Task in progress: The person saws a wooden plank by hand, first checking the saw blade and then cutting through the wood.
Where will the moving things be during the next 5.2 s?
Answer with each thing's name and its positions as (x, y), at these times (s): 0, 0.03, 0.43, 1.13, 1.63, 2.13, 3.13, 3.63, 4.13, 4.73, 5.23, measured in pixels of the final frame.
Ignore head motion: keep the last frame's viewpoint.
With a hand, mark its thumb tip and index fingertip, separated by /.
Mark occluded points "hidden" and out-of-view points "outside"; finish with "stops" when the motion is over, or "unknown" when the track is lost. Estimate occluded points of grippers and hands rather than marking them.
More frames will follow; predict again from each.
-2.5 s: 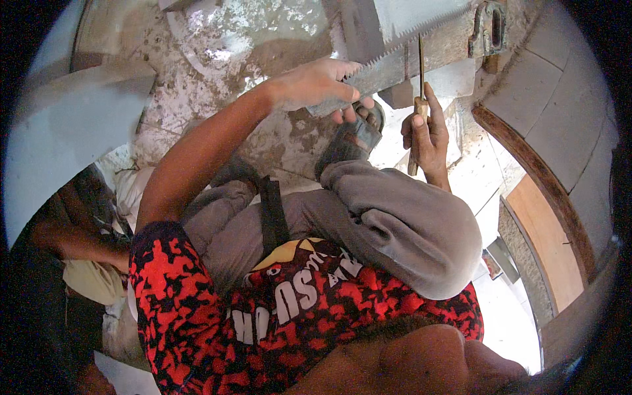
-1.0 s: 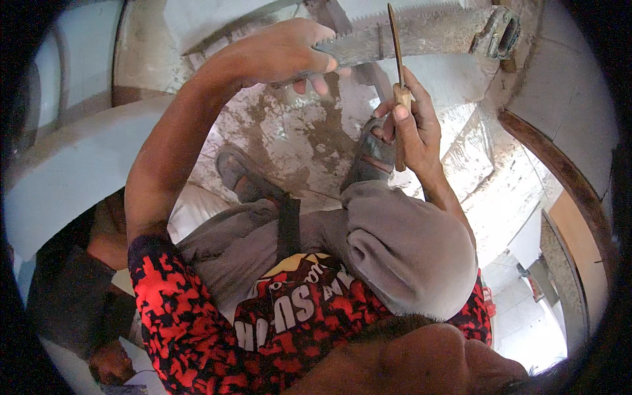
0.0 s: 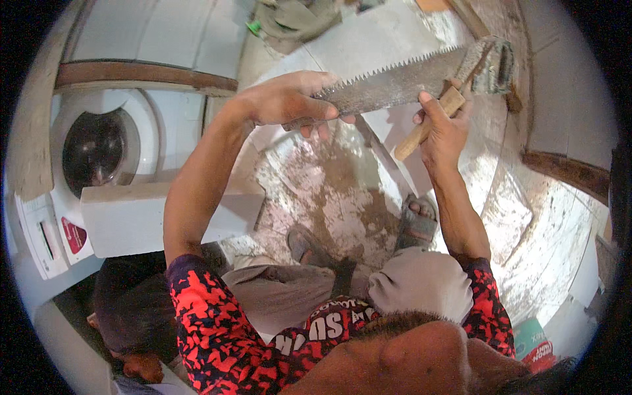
hand saw: (410, 82) (413, 77) outside hidden outside outside outside outside (392, 72) (433, 128) (437, 135)
metal file with wooden handle: (449, 103) (454, 98) outside hidden outside outside outside outside (438, 90) (447, 159) (422, 183)
left hand: (337, 115)/(345, 106) (336, 111)/(344, 100) (189, 76)/(223, 28) (59, 117)/(103, 68) (92, 93)/(133, 43) (118, 67)/(144, 49) (160, 40)/(182, 35) (196, 37)/(213, 38) (320, 98)/(320, 98) (386, 149)/(384, 150) (395, 157)/(394, 159)
right hand: (423, 93)/(448, 80) (426, 87)/(452, 74) outside unknown

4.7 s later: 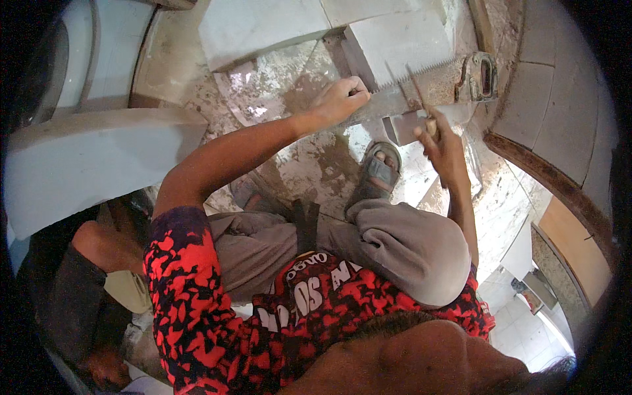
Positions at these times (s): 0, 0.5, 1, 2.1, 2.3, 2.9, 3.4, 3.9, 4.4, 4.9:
metal file with wooden handle: (430, 122) (402, 138) (403, 143) (407, 128) (405, 139) (388, 117) (409, 146) (399, 123) (383, 113) (401, 140)
left hand: (369, 96)/(364, 95) (375, 105)/(371, 105) (378, 117)/(375, 111) stops
right hand: (418, 130)/(426, 109) (403, 158)/(402, 134) (403, 156)/(401, 133) (402, 144)/(401, 118) (404, 153)/(402, 130) (391, 135)/(388, 109) (405, 162)/(404, 136) (398, 143)/(396, 116) (389, 139)/(388, 113) (400, 157)/(398, 130)

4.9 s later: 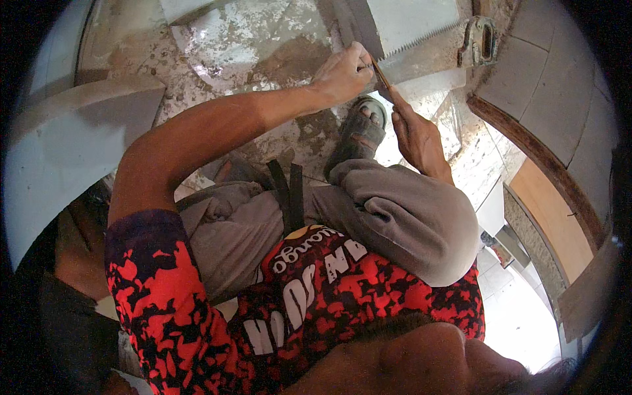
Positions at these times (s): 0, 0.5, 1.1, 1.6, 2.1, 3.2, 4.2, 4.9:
metal file with wooden handle: (397, 99) (399, 79) (380, 67) (399, 98) (385, 70) (397, 88) (396, 99) (397, 93)
right hand: (395, 117)/(394, 88) (394, 101)/(395, 70) (382, 90)/(381, 61) (397, 115)/(400, 89) (385, 98)/(387, 66) (390, 109)/(394, 78) (389, 119)/(393, 90) (391, 111)/(395, 80)

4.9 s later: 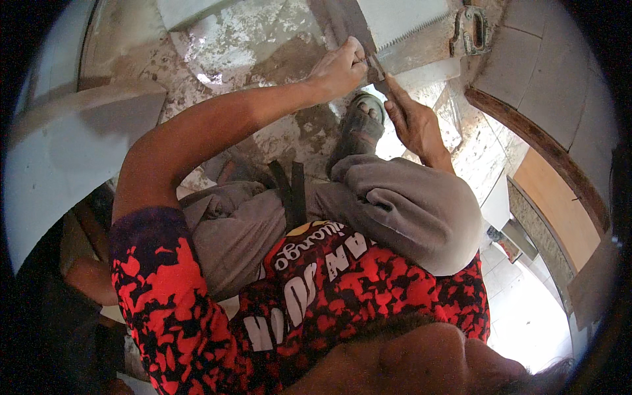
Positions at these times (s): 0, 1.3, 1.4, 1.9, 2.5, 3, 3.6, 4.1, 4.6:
metal file with wooden handle: (392, 86) (383, 64) (377, 70) (386, 92) (384, 87) (394, 76) (397, 95) (373, 69) (400, 96)
right hand: (387, 104)/(389, 73) (374, 86)/(373, 57) (377, 89)/(377, 59) (381, 110)/(381, 79) (384, 110)/(385, 80) (388, 88)/(388, 62) (397, 105)/(393, 85) (383, 81)/(378, 57) (399, 103)/(394, 82)

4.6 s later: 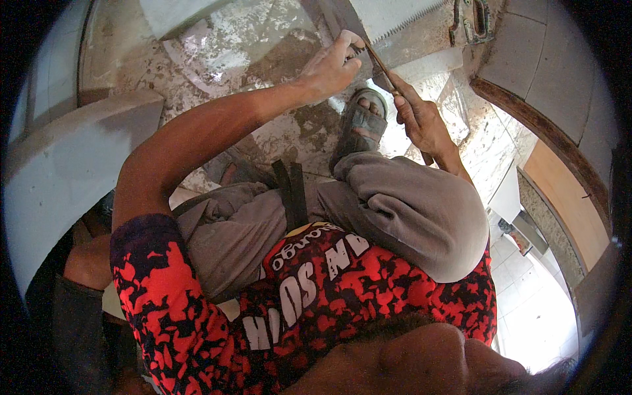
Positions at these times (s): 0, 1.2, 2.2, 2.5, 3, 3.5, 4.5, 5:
metal file with wooden handle: (397, 90) (380, 80) (379, 62) (405, 81) (384, 82) (402, 85) (397, 83) (375, 57)
right hand: (397, 97)/(391, 75) (388, 91)/(382, 66) (381, 71)/(376, 48) (404, 87)/(401, 67) (384, 90)/(380, 70) (401, 93)/(397, 71) (397, 99)/(393, 69) (381, 82)/(376, 53)

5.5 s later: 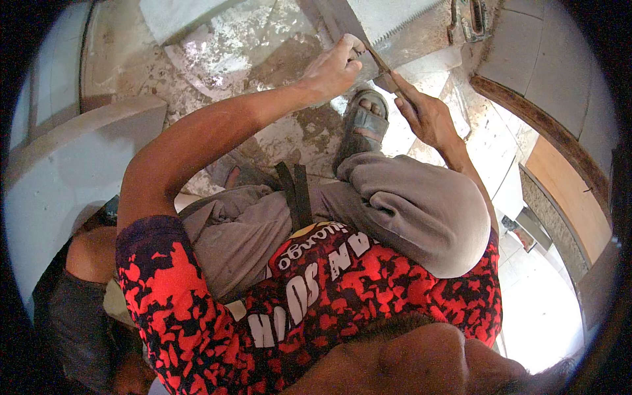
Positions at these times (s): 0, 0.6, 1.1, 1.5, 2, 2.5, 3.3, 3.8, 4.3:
metal file with wooden handle: (397, 86) (393, 62) (381, 76) (410, 73) (408, 91) (412, 95) (408, 94) (404, 91) (397, 80)
left hand: (358, 63)/(357, 48) (355, 63)/(352, 48) (347, 62)/(344, 46) (358, 65)/(356, 45) (358, 66)/(360, 46) (363, 76)/(364, 58) (368, 81)/(361, 63) (369, 81)/(360, 65) (362, 69)/(352, 54)
right hand: (397, 101)/(393, 72) (393, 80)/(390, 52) (383, 93)/(377, 63) (407, 82)/(404, 59) (411, 100)/(404, 76) (417, 101)/(407, 83) (417, 106)/(403, 87) (413, 107)/(402, 87) (407, 96)/(396, 77)

